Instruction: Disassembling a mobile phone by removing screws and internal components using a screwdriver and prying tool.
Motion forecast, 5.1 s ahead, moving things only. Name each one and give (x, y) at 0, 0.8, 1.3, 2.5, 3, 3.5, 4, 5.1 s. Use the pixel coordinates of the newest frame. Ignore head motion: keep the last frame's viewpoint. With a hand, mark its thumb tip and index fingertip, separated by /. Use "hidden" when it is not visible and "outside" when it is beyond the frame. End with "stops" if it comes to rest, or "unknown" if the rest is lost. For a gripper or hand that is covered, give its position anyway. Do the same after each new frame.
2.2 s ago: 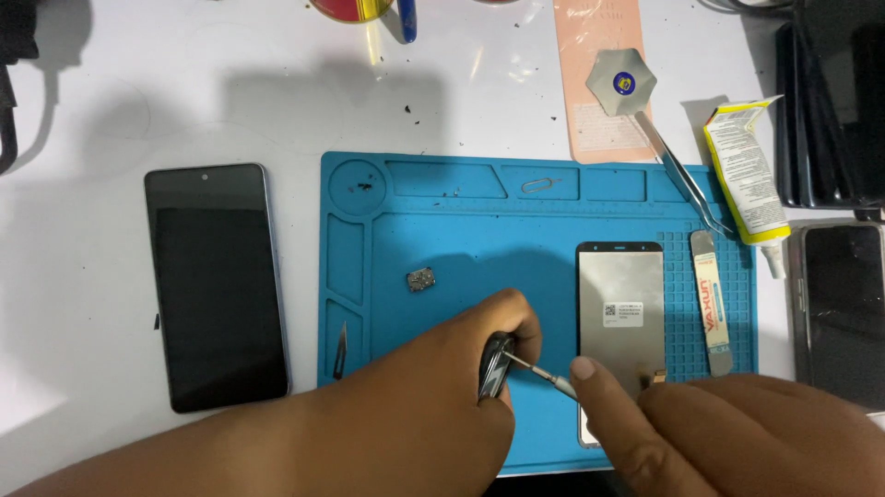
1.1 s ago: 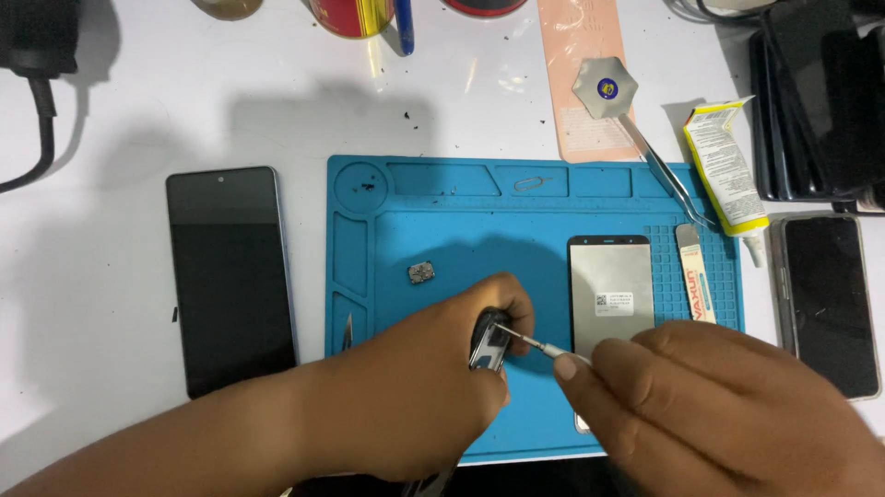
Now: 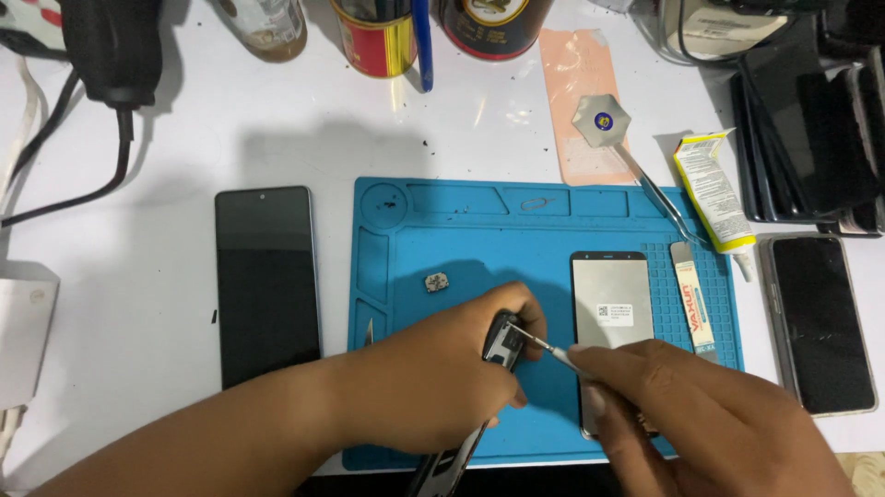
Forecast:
opened Samsung phone chassis: (477, 407) (469, 403) (486, 423) (474, 400) (467, 384) (467, 382) (482, 404) (520, 373)
silver screwdriver with red cap: (578, 364) (597, 336) (543, 333) (619, 293) (584, 368) (568, 364) (547, 205) (564, 276)
left hand: (510, 385)/(533, 362) (517, 378)/(547, 321) (529, 403)/(530, 391) (512, 365)/(517, 342) (503, 335)/(505, 304) (487, 341)/(480, 320) (505, 380)/(488, 369) (502, 316)/(499, 286)
right hand: (593, 394)/(571, 363) (626, 383)/(597, 350) (522, 327)/(525, 335) (581, 298)/(585, 302) (561, 374)/(563, 376) (563, 376)/(579, 367) (528, 214)/(544, 215) (537, 285)/(526, 307)

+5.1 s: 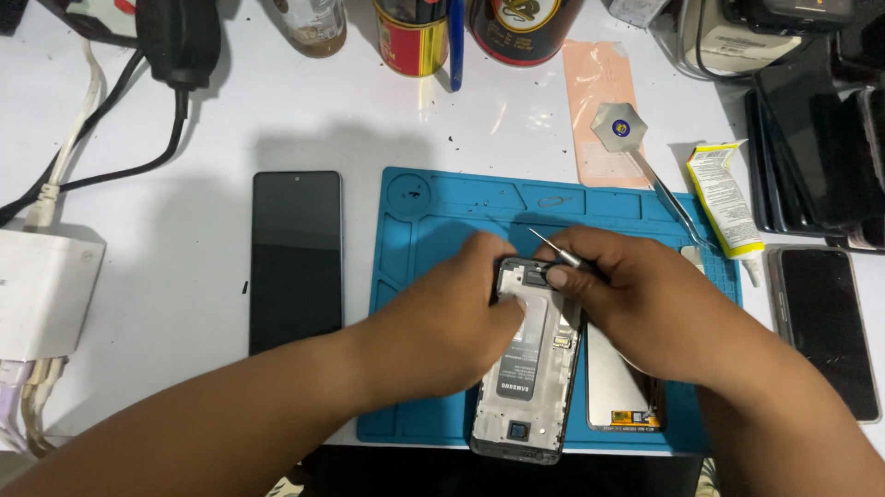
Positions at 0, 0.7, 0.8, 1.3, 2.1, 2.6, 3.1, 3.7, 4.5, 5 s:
silver screwdriver with red cap: (578, 264) (646, 277) (684, 277) (676, 218) (691, 206) (563, 258) (559, 259) (556, 263) (511, 279) (502, 285)
left hand: (518, 296)/(515, 271) (496, 284)/(472, 305) (489, 259)/(497, 241) (452, 275)/(466, 259) (453, 243)/(473, 239) (459, 219)/(441, 230) (445, 275)/(446, 266) (455, 284)/(453, 284) (460, 290)/(456, 281) (459, 284)/(461, 281)
right hand: (552, 272)/(540, 292) (626, 282)/(622, 206) (669, 271)/(661, 243) (635, 239)/(609, 175) (666, 187)/(614, 188) (538, 281)/(580, 191) (536, 279)/(574, 195) (535, 287)/(569, 204) (501, 292)/(488, 266) (505, 302)/(504, 272)

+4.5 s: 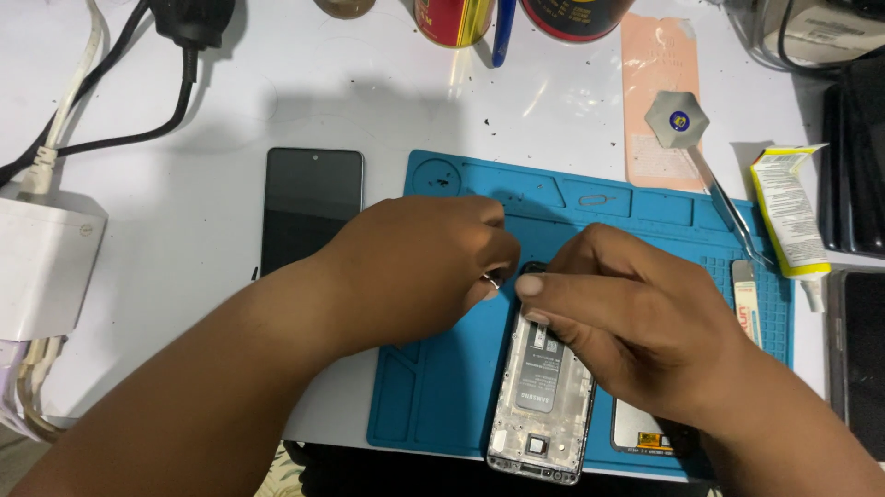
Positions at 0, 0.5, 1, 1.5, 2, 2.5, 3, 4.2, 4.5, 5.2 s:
silver screwdriver with red cap: (553, 300) (540, 304) (538, 306) (534, 303) (541, 306) (543, 307) (544, 302) (586, 300) (632, 274) (765, 221)
left hand: (484, 293)/(481, 283) (483, 287)/(486, 284) (482, 289)/(478, 287) (484, 294)/(486, 287) (484, 294)/(488, 284) (484, 293)/(488, 285) (482, 290)/(484, 283) (490, 308)/(493, 290) (508, 305)/(516, 294) (487, 295)/(509, 303)
right hand: (539, 310)/(531, 286) (539, 319)/(548, 294) (560, 316)/(540, 305) (577, 315)/(547, 311) (566, 317)/(553, 301) (572, 319)/(552, 307) (584, 317)/(559, 292) (590, 315)/(604, 268) (625, 297)/(705, 220) (734, 220)/outside

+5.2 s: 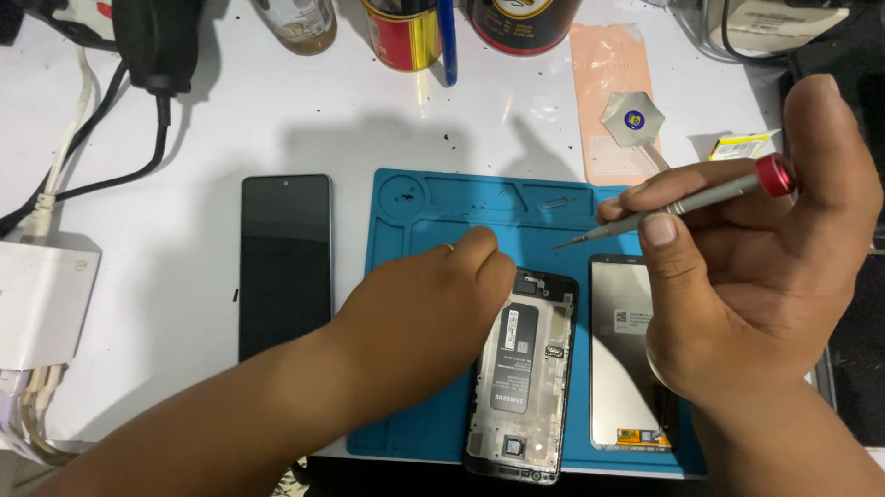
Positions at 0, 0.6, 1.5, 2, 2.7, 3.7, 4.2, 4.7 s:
silver screwdriver with red cap: (680, 207) (648, 214) (551, 309) (527, 319) (504, 342) (487, 336) (491, 335) (472, 352)
left hand: (453, 300)/(474, 306) (404, 282)/(444, 298) (461, 363)/(482, 295) (454, 355)/(483, 294) (456, 356)/(483, 292) (456, 356)/(479, 295) (456, 359)/(479, 291) (455, 358)/(487, 291)
right hand: (658, 209)/(815, 106) (620, 212)/(619, 215) (535, 339)/(565, 262) (520, 344)/(530, 279) (495, 384)/(503, 324) (484, 366)/(499, 321) (505, 354)/(494, 299) (512, 372)/(481, 352)

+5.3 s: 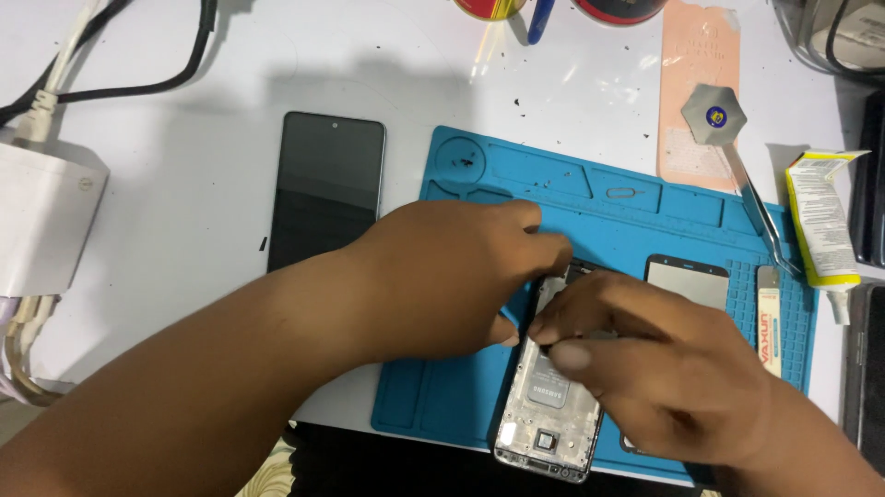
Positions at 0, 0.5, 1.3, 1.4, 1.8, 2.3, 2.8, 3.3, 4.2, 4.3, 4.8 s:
silver screwdriver with red cap: (549, 348) (558, 351) (570, 352) (574, 355) (578, 352) (598, 359) (709, 280) outside (837, 201) (830, 203) (825, 211)
left hand: (500, 344)/(540, 277) (499, 342)/(541, 276) (498, 341)/(541, 280) (503, 347)/(541, 276) (503, 346)/(545, 278) (503, 346)/(543, 275) (531, 344)/(532, 326) (484, 312)/(506, 336) (485, 319)/(516, 329) (491, 315)/(512, 332) (500, 323)/(519, 338)
right hand: (590, 362)/(564, 361) (611, 357)/(579, 360) (609, 366)/(592, 346) (590, 390)/(593, 375) (594, 392)/(599, 358) (582, 382)/(595, 394) (702, 293)/(851, 202) outside (848, 203)/outside (843, 207)/outside (844, 211)/outside

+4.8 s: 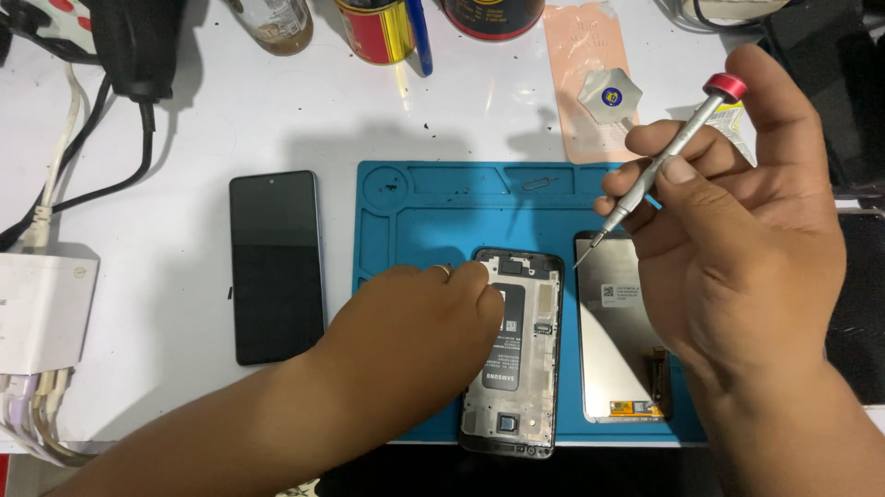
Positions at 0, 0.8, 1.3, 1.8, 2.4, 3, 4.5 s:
silver screwdriver with red cap: (660, 167) (631, 181) (641, 181) (641, 182) (648, 177) (682, 226) hidden
left hand: (446, 324)/(463, 334) (450, 310)/(471, 319) (425, 253)/(442, 239) (425, 275)/(460, 257) (450, 283)/(464, 253) (445, 298)/(470, 260) (447, 293)/(447, 276)
right hand: (663, 164)/(736, 60) (634, 185)/(721, 69) (643, 175)/(712, 69) (644, 175)/(717, 67) (642, 172)/(729, 65) (679, 243)/(671, 229) (538, 186)/(554, 189)

